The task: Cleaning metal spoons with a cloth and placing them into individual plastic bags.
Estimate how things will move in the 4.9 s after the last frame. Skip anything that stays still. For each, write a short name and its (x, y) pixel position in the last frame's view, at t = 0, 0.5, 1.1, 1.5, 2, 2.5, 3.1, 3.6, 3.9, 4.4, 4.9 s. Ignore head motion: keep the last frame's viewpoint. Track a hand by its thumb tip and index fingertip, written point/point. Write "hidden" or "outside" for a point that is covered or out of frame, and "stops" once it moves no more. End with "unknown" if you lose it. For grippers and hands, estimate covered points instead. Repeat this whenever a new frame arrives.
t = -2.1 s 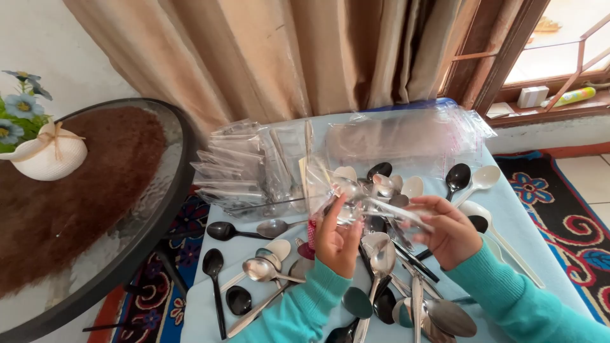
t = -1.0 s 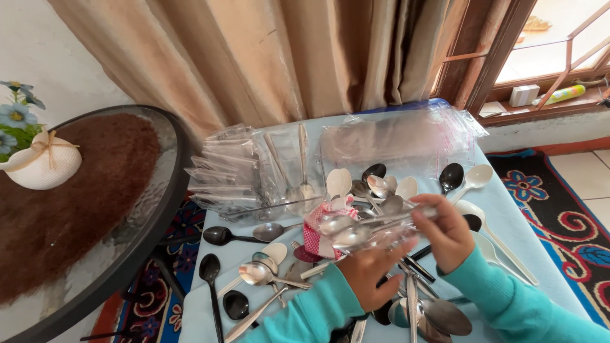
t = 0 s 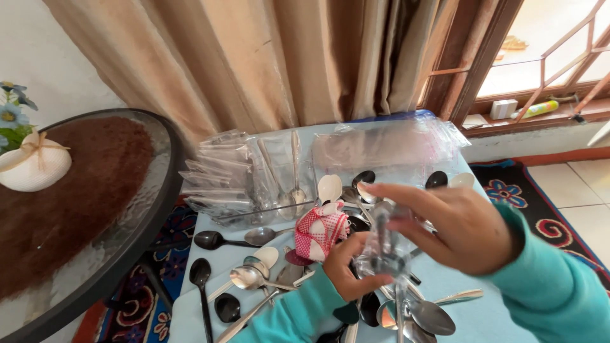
clear plastic bag with metal spoons: (384, 243) (379, 204) (364, 200) (347, 192) (349, 191) (353, 194) (349, 212) (354, 231) (355, 234) (378, 178) (290, 156)
left hand: (392, 279)/(385, 242) (376, 248)/(377, 245) (361, 238)/(368, 228) (349, 229)/(356, 223) (352, 231)/(358, 224) (344, 231)/(363, 231) (321, 206)/(323, 201) (321, 210)/(324, 205) (322, 212)/(307, 203) (351, 227)/(357, 214) (357, 238)/(365, 240)
right hand: (393, 225)/(372, 187) (411, 152)/(411, 109) (381, 165)/(379, 107) (387, 179)/(369, 166) (374, 184)/(352, 158) (376, 187)/(353, 155) (369, 199)/(347, 174) (369, 198)/(359, 189) (371, 198)/(362, 193) (419, 136)/(409, 133) (307, 116)/(308, 119)

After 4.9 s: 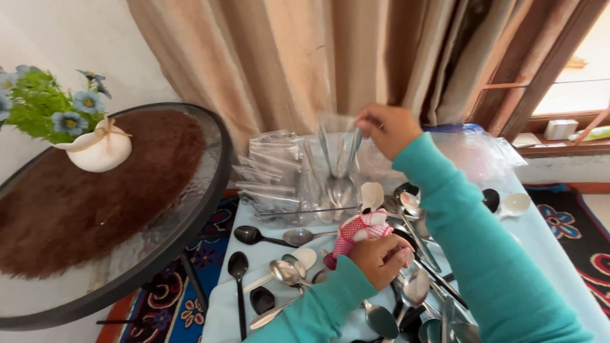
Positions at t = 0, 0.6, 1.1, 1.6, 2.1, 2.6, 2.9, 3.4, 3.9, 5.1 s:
clear plastic bag with metal spoons: (338, 160) (327, 176) stops
metal spoon: hidden hidden (406, 301) (413, 288) (438, 245) (392, 214) (392, 212) (392, 212) (409, 219) (396, 214)
metal spoon: hidden hidden (451, 340) (451, 340) (451, 340) (450, 341) (435, 311) (460, 208) (398, 238) (367, 212)
black plastic spoon: hidden hidden (381, 336) (381, 336) (381, 336) (381, 336) (381, 336) (381, 336) (381, 336) (417, 330)
left hand: (402, 251)/(410, 254) (402, 251)/(409, 258) (409, 254)/(408, 250) (402, 244)/(405, 230) (419, 270)/(429, 243) (383, 235)/(384, 214) (379, 232)/(383, 213) (380, 228)/(383, 210) (419, 264)/(426, 247) (376, 223)/(392, 236)
right hand: (359, 122)/(359, 125) (338, 138)/(333, 132) (407, 283)/(400, 236) (422, 272)/(425, 264) (474, 238)/(473, 230) outside/(442, 311) (440, 300)/(438, 297) (470, 238)/(478, 234) (428, 292)/(430, 278) (406, 335)/(390, 332)

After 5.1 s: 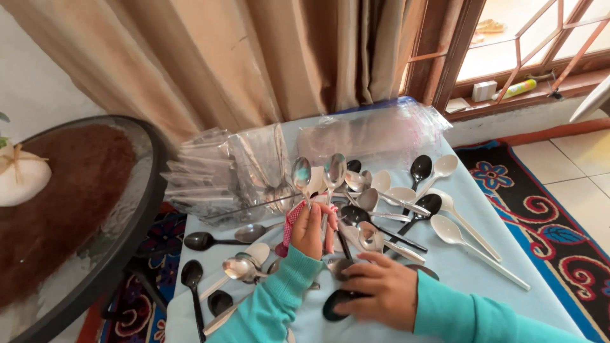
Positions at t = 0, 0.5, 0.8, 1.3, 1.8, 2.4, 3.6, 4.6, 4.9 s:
metal spoon: (331, 195) (330, 192) (329, 189) (384, 219) (411, 177) (411, 184) (435, 178) (332, 189) (351, 193)
metal spoon: (308, 197) (310, 201) (309, 201) (357, 230) (338, 222) (358, 228) (395, 227) (386, 228) (386, 228)
black plastic spoon: (349, 301) (414, 213) (381, 206) (381, 206) (381, 206) (381, 206) (381, 206) (381, 206) hidden
left hand: (314, 207)/(332, 217) (323, 209)/(320, 187) (322, 207)/(320, 182) (365, 240)/(385, 221) (349, 228)/(343, 197) (370, 242)/(366, 218) (383, 261)/(385, 233) (330, 223)/(326, 210) (346, 228)/(352, 224)
right hand: (350, 308)/(336, 308) (404, 217)/(423, 180) (391, 219)/(400, 182) (367, 256)/(375, 263) (401, 210)/(390, 206) (417, 214)/(410, 209) (426, 196)/(422, 204) (382, 238)/(387, 231) (366, 253)/(369, 228)

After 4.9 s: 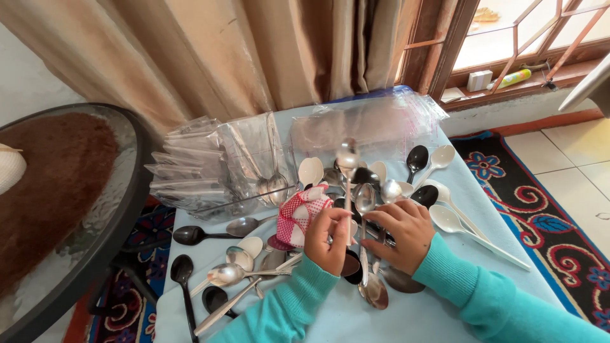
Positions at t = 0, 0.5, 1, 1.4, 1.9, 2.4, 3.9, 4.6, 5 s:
metal spoon: (348, 183) (349, 180) (349, 181) (393, 197) (403, 194) (400, 200) (404, 196) (396, 186) (360, 219)
metal spoon: (241, 293) (241, 293) (241, 293) (241, 293) (241, 293) (241, 293) (366, 221) (361, 223) (354, 220)
left hand: (343, 219)/(349, 214) (341, 217)/(349, 213) (341, 218)/(349, 214) (367, 237)/(375, 231) (343, 232)/(345, 215) (238, 248)/(234, 242) (317, 195)/(327, 200) (342, 203)/(333, 189) (328, 202)/(321, 190)
right hand: (362, 243)/(366, 218) (382, 218)/(376, 208) (385, 216)/(384, 201) (380, 221)/(373, 223) (390, 201)/(399, 219) (389, 205)/(398, 222) (413, 197)/(403, 186) (399, 204)/(401, 182) (365, 239)/(362, 212)

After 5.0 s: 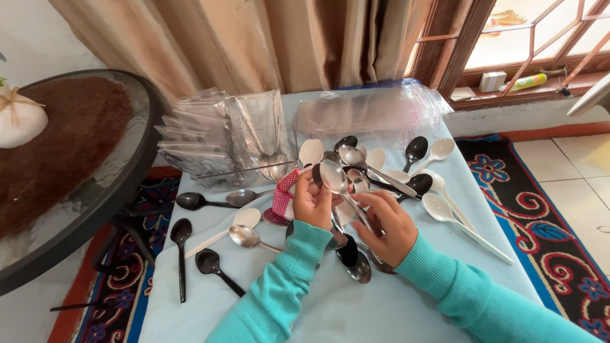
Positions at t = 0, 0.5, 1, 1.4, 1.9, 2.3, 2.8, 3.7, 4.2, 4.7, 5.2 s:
metal spoon: (353, 202) (353, 204) (351, 190) (330, 183) (338, 178) (341, 177) (338, 180) (305, 168) (306, 166) (329, 169) (361, 185)
metal spoon: (347, 202) (349, 204) (346, 192) (328, 185) (335, 180) (338, 181) (334, 183) (303, 171) (304, 170) (317, 180) (352, 188)
red and white checkered cloth: (288, 192) (288, 192) (288, 192) (288, 192) (288, 192) (288, 192) (288, 192) (314, 189) (323, 186) (377, 207) (431, 156)
left hand: (323, 184)/(318, 171) (333, 183)/(325, 174) (367, 198)/(371, 191) (342, 185)/(354, 195) (350, 190)/(362, 192) (349, 188)/(364, 187) (347, 188)/(360, 185) (305, 183)/(290, 164) (313, 178)/(303, 171) (352, 195)/(343, 186) (353, 195)/(369, 201)
right hand: (355, 221)/(354, 194) (360, 215)/(364, 194) (369, 205)/(367, 225) (368, 218)/(362, 215) (364, 220)/(364, 227) (361, 224)/(356, 243) (368, 216)/(364, 236) (366, 216)/(364, 228) (369, 214)/(363, 211) (360, 232)/(367, 201) (420, 181)/(434, 166)

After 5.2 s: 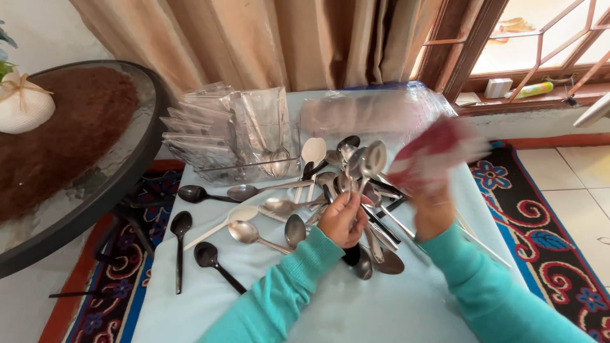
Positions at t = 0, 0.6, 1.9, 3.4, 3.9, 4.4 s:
metal spoon: (362, 183) (376, 191) (358, 198) (360, 202) (356, 204) (354, 205)
metal spoon: (354, 186) (372, 193) (355, 198) (357, 202) (353, 204) (352, 206)
red and white checkered cloth: (434, 157) (396, 145) (378, 163) (390, 162) (376, 178) (376, 178)
left hand: (354, 193)/(370, 200) (376, 213)/(384, 220) (361, 203)/(369, 216) (365, 215)/(381, 213) stops
right hand: (421, 182)/(436, 168) (388, 157)/(412, 116) (363, 176)/(381, 145) (389, 162)/(389, 156) (374, 172)/(369, 166) (365, 187)/(367, 184)

